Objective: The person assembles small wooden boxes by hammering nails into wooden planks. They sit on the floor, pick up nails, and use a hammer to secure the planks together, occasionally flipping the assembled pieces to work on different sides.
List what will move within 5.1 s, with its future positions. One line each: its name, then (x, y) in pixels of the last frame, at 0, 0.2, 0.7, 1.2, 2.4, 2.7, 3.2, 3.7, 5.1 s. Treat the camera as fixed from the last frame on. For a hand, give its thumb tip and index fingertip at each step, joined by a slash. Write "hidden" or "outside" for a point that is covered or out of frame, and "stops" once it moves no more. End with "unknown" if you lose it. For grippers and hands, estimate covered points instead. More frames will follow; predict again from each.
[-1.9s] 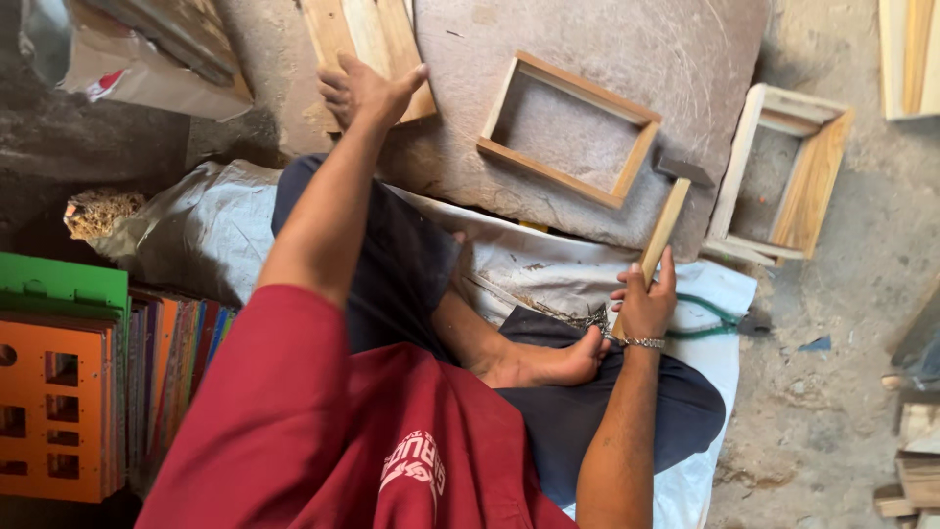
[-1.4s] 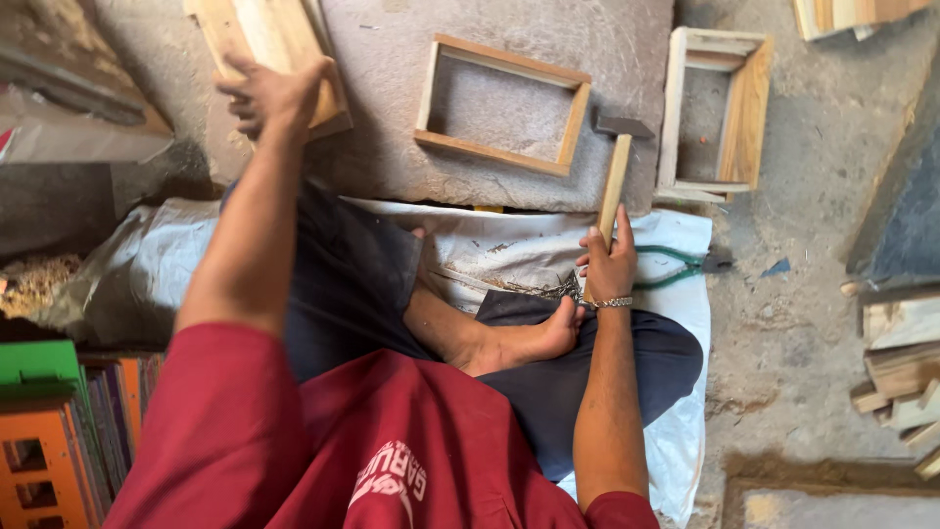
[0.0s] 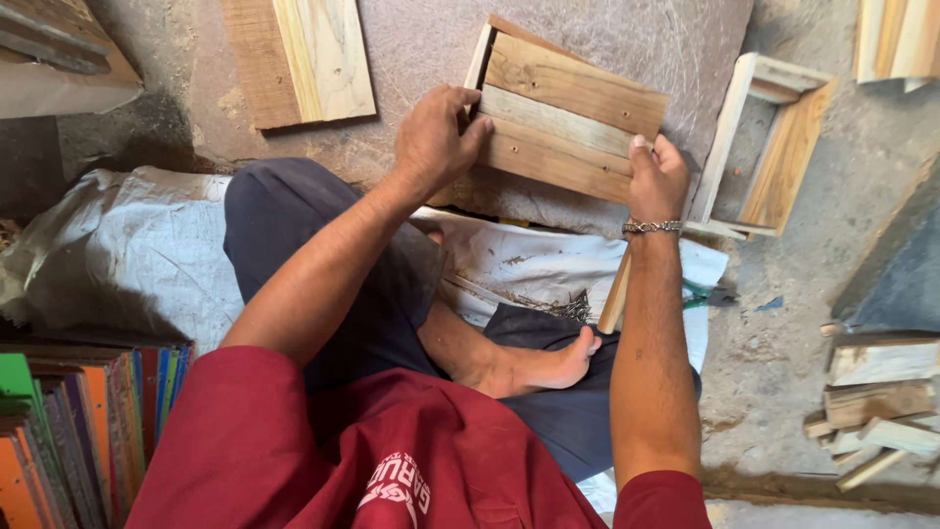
three-plank wooden panel with pale middle strip: (567, 121) (576, 125) (505, 256) (502, 326) (581, 59) (582, 60) (569, 69) (574, 66) (656, 48)
left hand: (486, 121)/(472, 101) (486, 120)/(479, 103) (403, 136)/(465, 122) (402, 205)/(458, 234) (486, 54)/(470, 23) (480, 55)/(469, 21) (469, 46)/(469, 29) (476, 44)/(476, 30) (627, 81)/(618, 32)
right hand: (637, 142)/(635, 134) (683, 147)/(675, 142) (735, 380)/(711, 295) (632, 306)/(590, 294) (579, 151)/(645, 126) (582, 151)/(636, 130) (569, 155)/(622, 141) (572, 156)/(624, 142) (603, 149)/(628, 136)

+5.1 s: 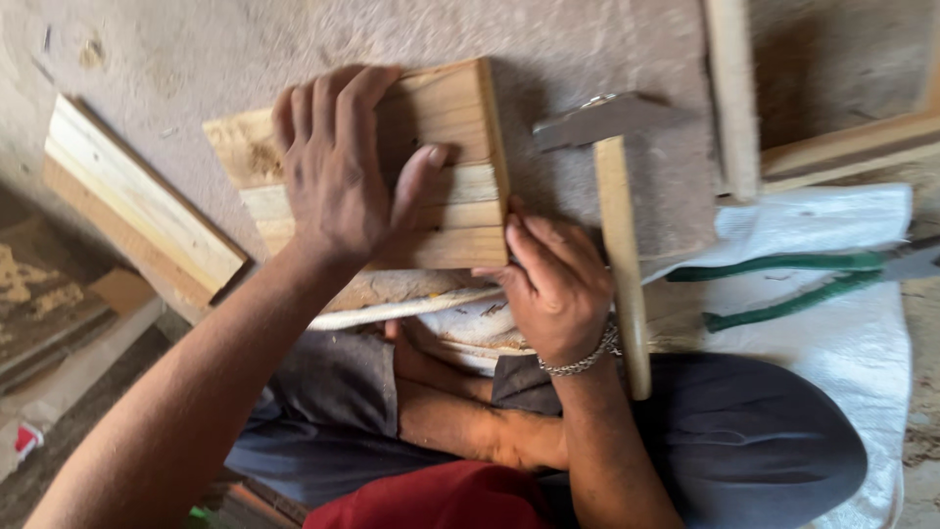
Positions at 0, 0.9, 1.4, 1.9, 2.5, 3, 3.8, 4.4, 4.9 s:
three-plank wooden panel with pale middle strip: (367, 173) (377, 203) (376, 195) (393, 165) (412, 175) (417, 169) (412, 183) (387, 176) (389, 181)
left hand: (444, 150)/(381, 77) (443, 167)/(384, 93) (413, 140)/(393, 98) unknown
right hand: (476, 260)/(509, 219) (473, 272)/(502, 241) (472, 228)/(473, 174) (490, 191)/(515, 161) (518, 214)/(512, 143) (523, 214)/(541, 151) (521, 226)/(534, 179) (501, 213)/(498, 154) (505, 92)/(512, 55)

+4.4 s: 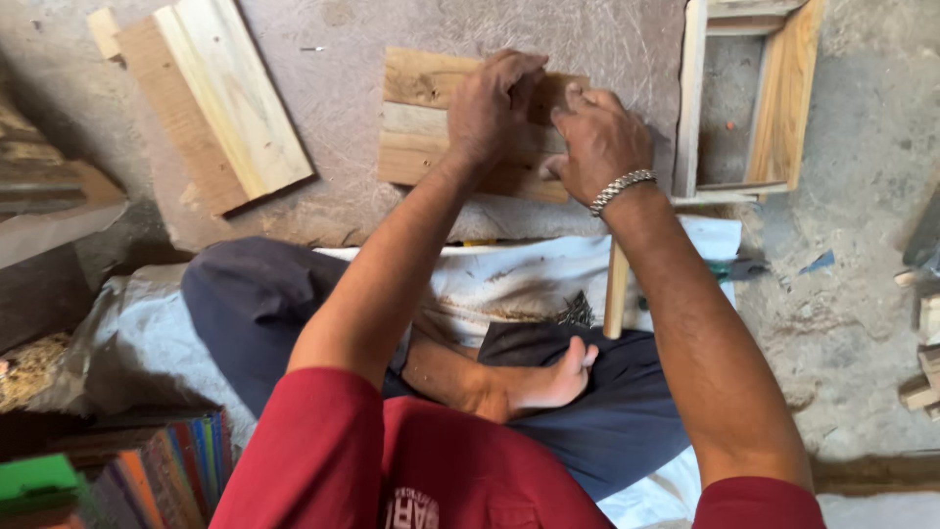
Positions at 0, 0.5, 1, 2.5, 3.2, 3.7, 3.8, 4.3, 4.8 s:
hammer with wooden handle: (618, 264) (618, 264) (618, 264) (618, 264) (622, 210) (577, 131) (585, 129) (611, 112) (612, 124)
left hand: (534, 86)/(544, 70) (532, 71)/(545, 58) (534, 64)/(543, 52) (534, 69)/(544, 52) (539, 70)/(546, 54) (540, 76)/(528, 51) (540, 75)/(527, 54) (541, 72)/(529, 53) (528, 73)/(514, 36)
right hand: (554, 166)/(565, 127) (579, 95)/(589, 77) (537, 209)/(569, 145) (573, 82)/(580, 71) (611, 249)/(609, 235) (570, 209)/(598, 157) (575, 207)/(604, 154) (590, 199)/(627, 147) (601, 217)/(626, 167)

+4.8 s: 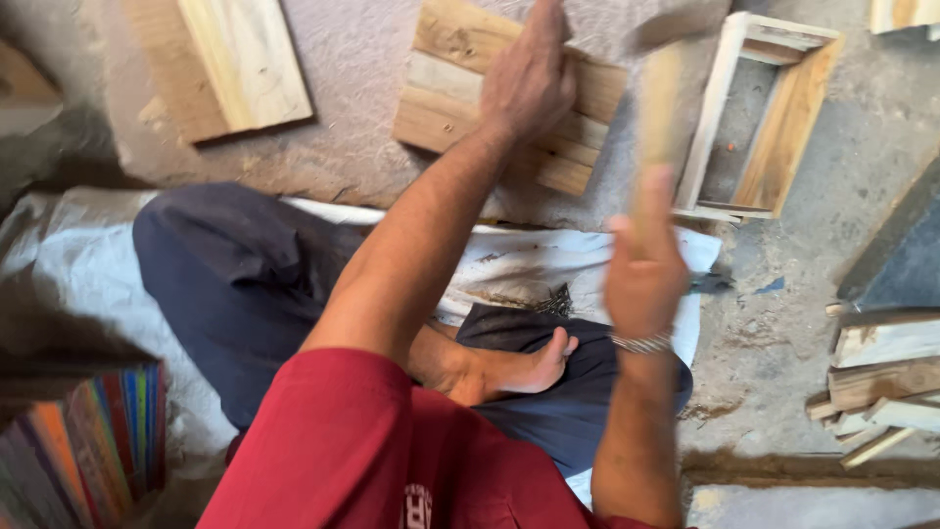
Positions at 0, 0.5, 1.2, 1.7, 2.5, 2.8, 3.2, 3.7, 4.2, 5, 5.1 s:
hammer with wooden handle: (658, 125) (622, 135) (708, 244) (757, 238) (727, 263) (712, 262) (689, 257) (686, 248) (687, 260) stops
left hand: (560, 52)/(556, 9) (556, 50)/outside (557, 134)/(590, 29) (505, 183)/(599, 57) (523, 286)/(515, 266) (523, 308)/(527, 299) (522, 304)/(520, 295) (526, 297)/(521, 289) (539, 305)/(540, 297) (541, 291)/(524, 283) (542, 288)/(525, 282)
right hand: (629, 219)/(665, 172) (599, 222)/(640, 187) (598, 247)/(628, 211) (610, 230)/(647, 194) (605, 229)/(635, 201) (600, 233)/(628, 205) (596, 229)/(626, 201) stops

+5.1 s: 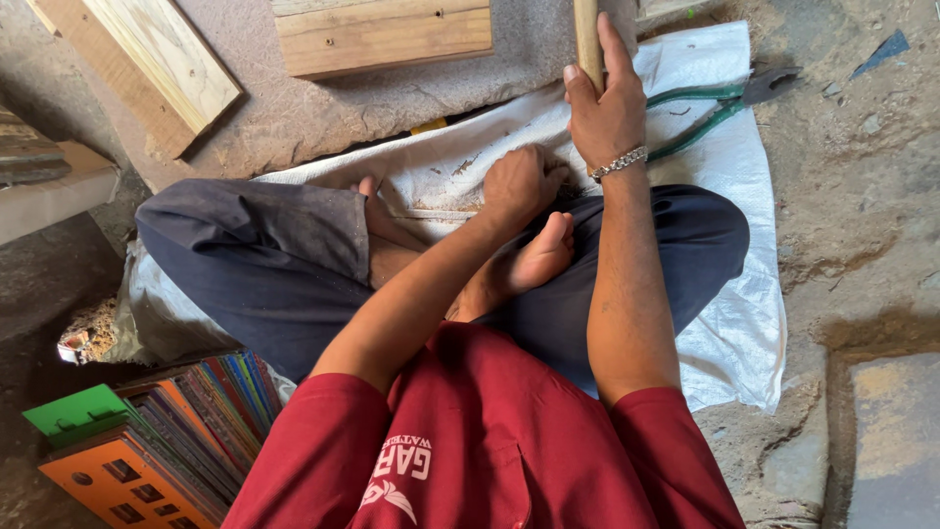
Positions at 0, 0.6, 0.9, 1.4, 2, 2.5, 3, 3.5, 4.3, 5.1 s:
hammer with wooden handle: (587, 37) (589, 11) outside outside outside outside outside outside hidden (614, 1)
small metal nail: hidden (533, 186) (511, 107) (500, 10) outside outside hidden hidden hidden hidden
left hand: (563, 175)/(546, 176) (532, 150)/(531, 147) (504, 88)/(509, 73) outside outside outside outside outside outside (547, 112)/(545, 99)
right hand: (571, 69)/(603, 15) (578, 65)/(610, 11) (577, 63)/(615, 5) (581, 39)/outside (579, 28)/outside (569, 73)/(602, 7) (567, 50)/outside (624, 29)/outside (550, 103)/(564, 51) (588, 80)/(628, 14)

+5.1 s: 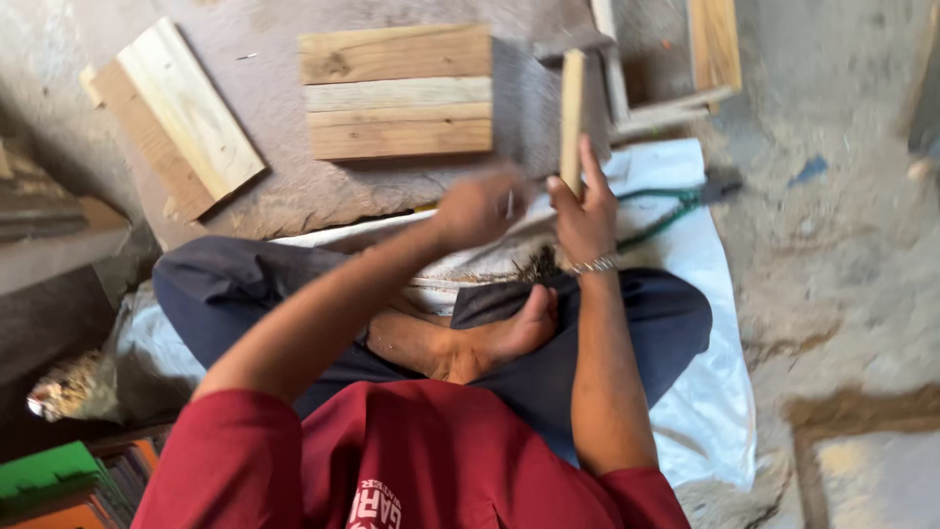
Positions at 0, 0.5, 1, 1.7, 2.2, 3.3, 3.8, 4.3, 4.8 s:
hammer with wooden handle: (571, 125) (571, 126) (573, 127) (574, 120) (575, 116) (530, 98) (788, 298) (549, 128) (566, 124)
small metal nail: hidden hidden (509, 185) (486, 69) (487, 71) (480, 74) hidden hidden hidden
left hand: (517, 204)/(516, 194) (541, 275)/(541, 270) (502, 205)/(508, 204) (479, 72)/(481, 64) (483, 70)/(487, 67) (481, 83)/(449, 7) (459, 80)/(431, 17) (463, 78)/(443, 30) (519, 259)/(523, 249)
right hand: (551, 182)/(583, 135) (553, 180)/(580, 132) (556, 176)/(583, 129) (555, 173)/(583, 125) (557, 171)/(587, 124) (522, 199)/(537, 151) (604, 203)/(609, 178) (538, 205)/(560, 163) (549, 187)/(575, 139)

